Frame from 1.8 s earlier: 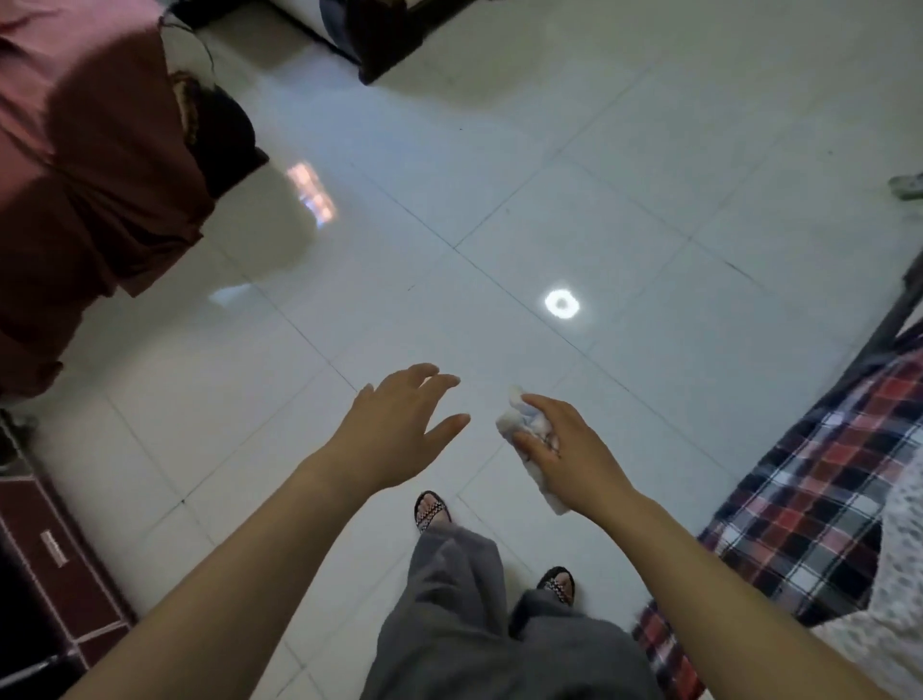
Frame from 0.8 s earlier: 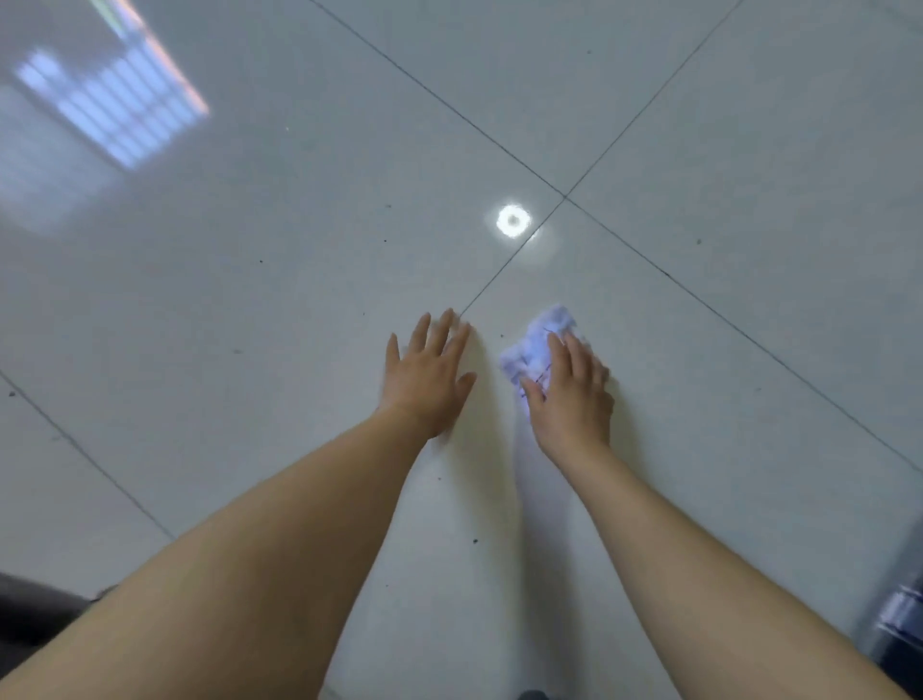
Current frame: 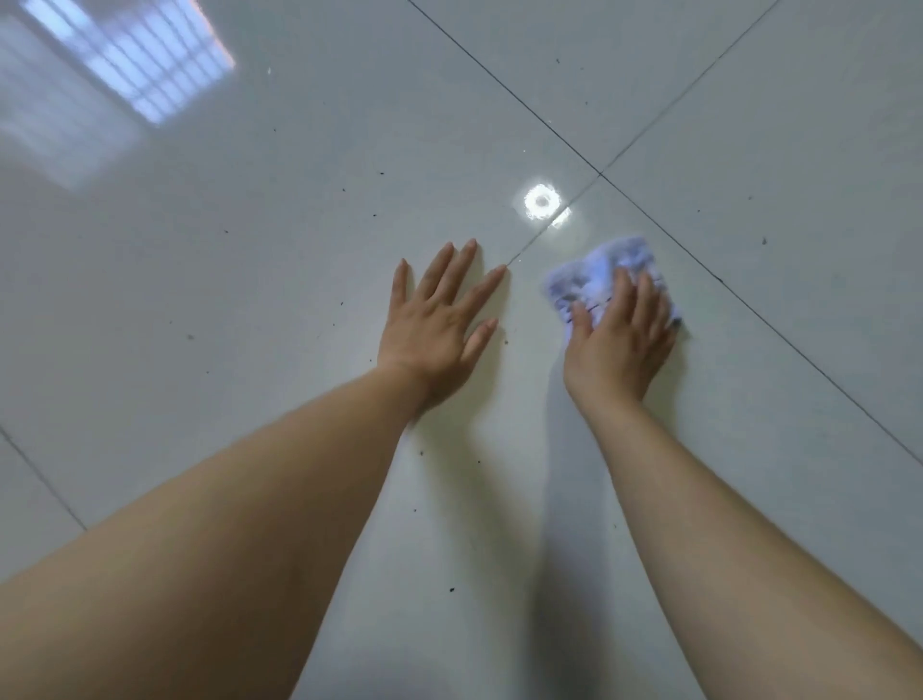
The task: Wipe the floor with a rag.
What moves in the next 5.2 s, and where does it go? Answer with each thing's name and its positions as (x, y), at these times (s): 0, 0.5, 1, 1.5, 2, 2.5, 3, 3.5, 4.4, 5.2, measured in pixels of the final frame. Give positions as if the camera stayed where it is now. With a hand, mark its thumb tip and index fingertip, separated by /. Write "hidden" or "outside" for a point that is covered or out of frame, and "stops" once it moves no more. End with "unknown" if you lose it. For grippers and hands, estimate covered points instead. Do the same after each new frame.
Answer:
small white rag: (609, 286) (565, 259) (470, 269) (419, 305) (315, 380) (265, 346) (270, 306) (239, 266) (532, 194) (518, 99)
left hand: (492, 315)/(498, 260) (483, 318)/(472, 246) (322, 368)/(277, 293) (289, 379)/(254, 311) (208, 365)/(176, 308) (160, 336)/(139, 280) (173, 320)/(150, 269) (165, 334)/(140, 286) (439, 217)/(420, 166) (435, 177)/(422, 128)
right hand: (580, 306)/(620, 271) (535, 281)/(554, 247) (444, 290)/(469, 255) (394, 333)/(411, 292) (300, 422)/(303, 386) (238, 388)/(254, 348) (246, 339)/(262, 295) (221, 308)/(218, 258) (509, 219)/(529, 184) (493, 116)/(505, 94)

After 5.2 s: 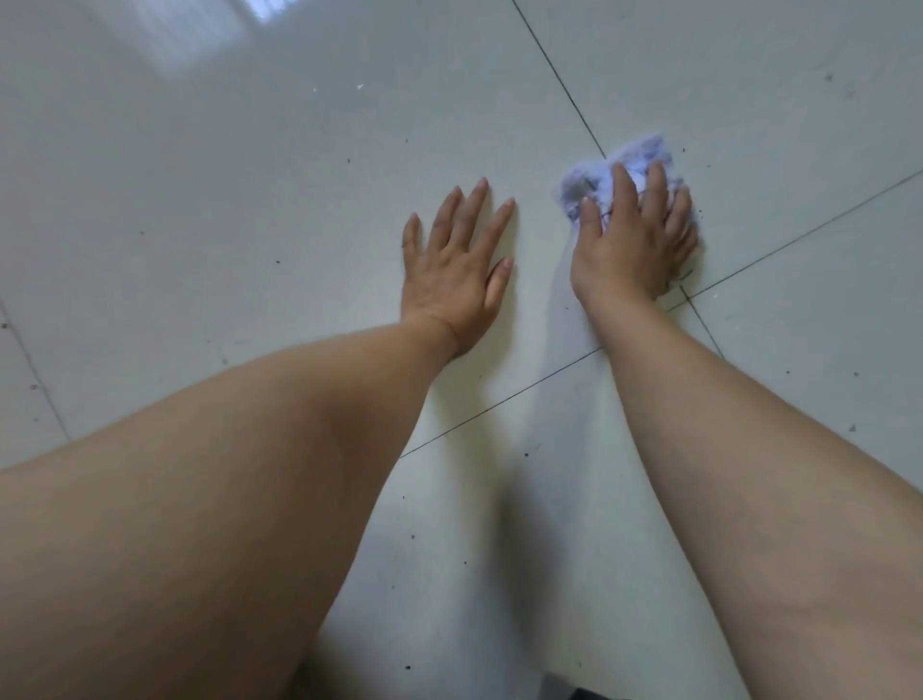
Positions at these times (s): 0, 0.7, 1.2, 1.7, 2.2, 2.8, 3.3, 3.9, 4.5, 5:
small white rag: (623, 188) (693, 311) (653, 315) (533, 256) (441, 246) (385, 159) (360, 68) (361, 185) (375, 201) (433, 201)
left hand: (504, 257)/(505, 197) (548, 304)/(556, 239) (529, 299)/(541, 242) (379, 283)/(377, 224) (341, 257)/(341, 200) (272, 177)/(259, 122) (274, 179)/(261, 124) (256, 179)/(252, 125) (271, 252)/(239, 201) (330, 229)/(310, 192)
right hand: (588, 202)/(611, 173) (659, 321)/(688, 299) (626, 335)/(650, 306) (496, 276)/(530, 242) (412, 256)/(437, 207) (361, 179)/(364, 136) (331, 75)/(345, 34) (337, 204)/(344, 168) (347, 224)/(366, 182) (405, 223)/(430, 167)

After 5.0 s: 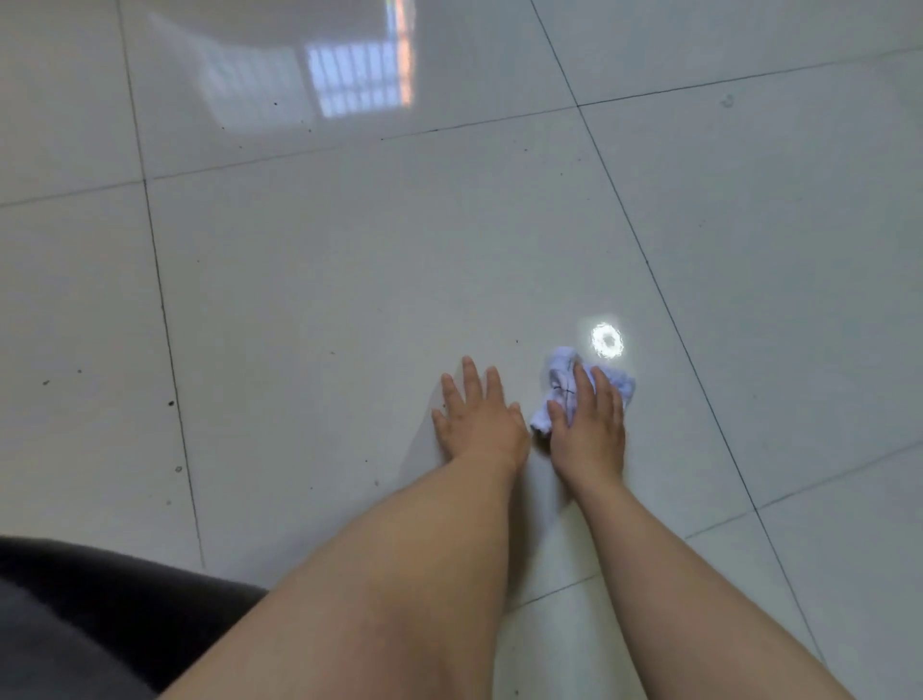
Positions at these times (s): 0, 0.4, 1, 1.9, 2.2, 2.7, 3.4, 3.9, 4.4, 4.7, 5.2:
small white rag: (580, 390) (643, 409) (627, 345) (661, 353) (665, 341) (613, 287) (589, 209) (566, 192) (564, 231) (574, 205) (636, 34)
left hand: (505, 396)/(485, 358) (527, 402)/(511, 357) (557, 384)/(536, 342) (577, 342)/(569, 290) (572, 342)/(570, 290) (531, 304)/(516, 255) (512, 187)/(501, 149) (511, 188)/(500, 150) (515, 185)/(500, 151) (527, 169)/(522, 135) (540, 39)/(535, 11)
right hand: (553, 400)/(579, 362) (620, 415)/(646, 384) (607, 352)/(617, 315) (633, 368)/(671, 333) (638, 349)/(670, 324) (590, 304)/(587, 281) (564, 216)/(574, 195) (549, 203)/(550, 184) (543, 240)/(546, 225) (563, 207)/(571, 182) (646, 18)/(650, 8)

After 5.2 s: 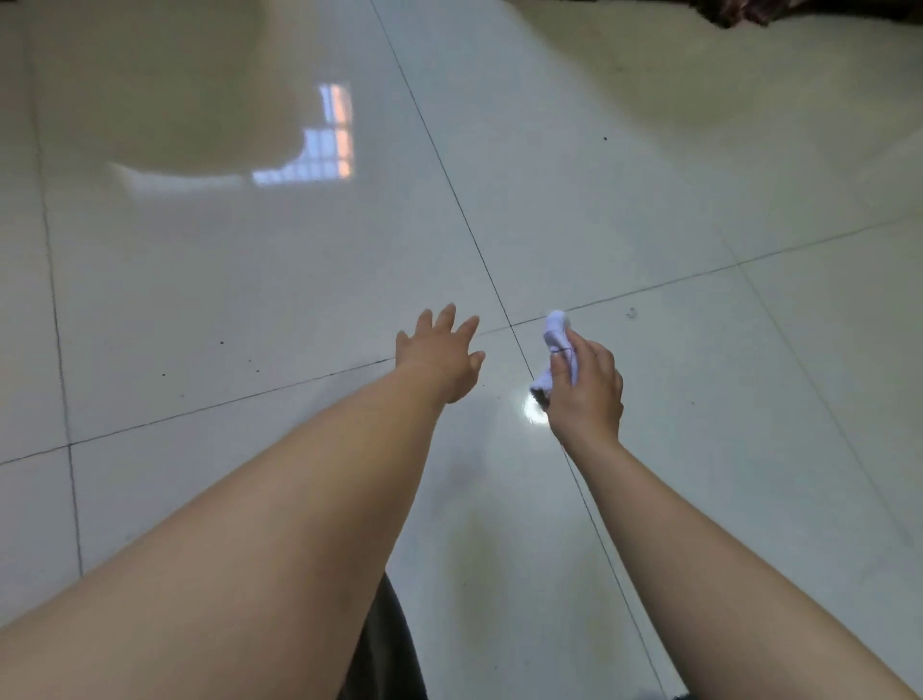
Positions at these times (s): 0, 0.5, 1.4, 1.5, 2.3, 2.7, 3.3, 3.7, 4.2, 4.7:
small white rag: (557, 355) (511, 356) (453, 264) (455, 269) (445, 245) (428, 220) (421, 215) (404, 176) (432, 192) (454, 246)
left hand: (478, 347)/(472, 308) (461, 351)/(442, 327) (423, 302)/(390, 280) (425, 301)/(390, 278) (382, 245)/(363, 219) stops
right hand: (564, 352)/(566, 331) (510, 358)/(505, 338) (441, 272)/(430, 260) (446, 279)/(434, 267) (430, 254)/(426, 239) (412, 228)/(411, 215) (406, 224)/(401, 208) (391, 178)/(387, 162) (419, 197)/(417, 182) (447, 254)/(438, 242)

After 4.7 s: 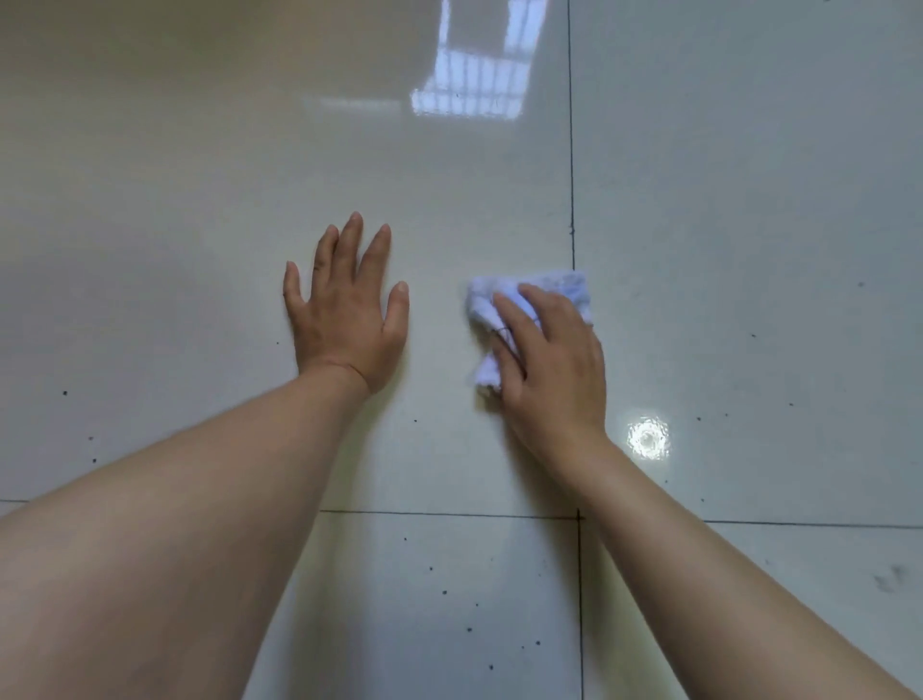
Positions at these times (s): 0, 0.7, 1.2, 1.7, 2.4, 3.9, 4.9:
small white rag: (526, 318) (547, 316) (474, 561) (263, 547) (107, 574) outside hidden
left hand: (395, 288)/(379, 227) (393, 282)/(378, 226) (392, 417)/(400, 355) (153, 529)/(174, 450) (3, 528)/(40, 448) (172, 592)/(216, 508) unknown
right hand: (503, 334)/(502, 299) (522, 335)/(520, 301) (437, 590)/(448, 529) (202, 566)/(256, 502) (59, 613)/(100, 549) outside/(263, 697) unknown

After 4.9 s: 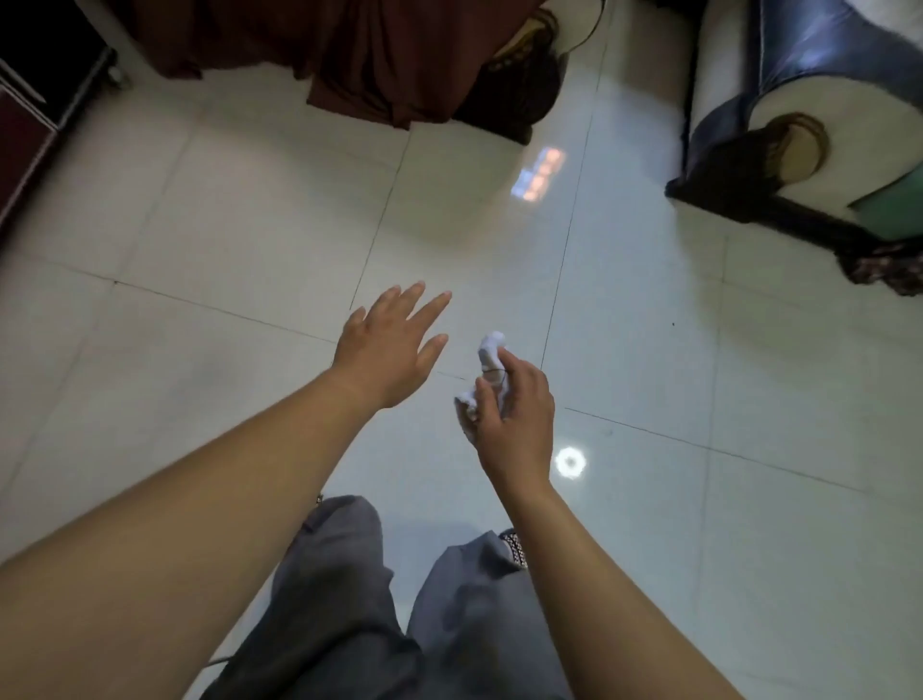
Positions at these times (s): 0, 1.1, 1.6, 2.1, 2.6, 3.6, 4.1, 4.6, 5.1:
small white rag: (489, 380) (579, 403) hidden hidden hidden hidden hidden hidden hidden
left hand: (439, 330)/(442, 282) (415, 437)/(325, 257) unknown
right hand: (483, 381)/(494, 354) (577, 421)/(575, 301) unknown

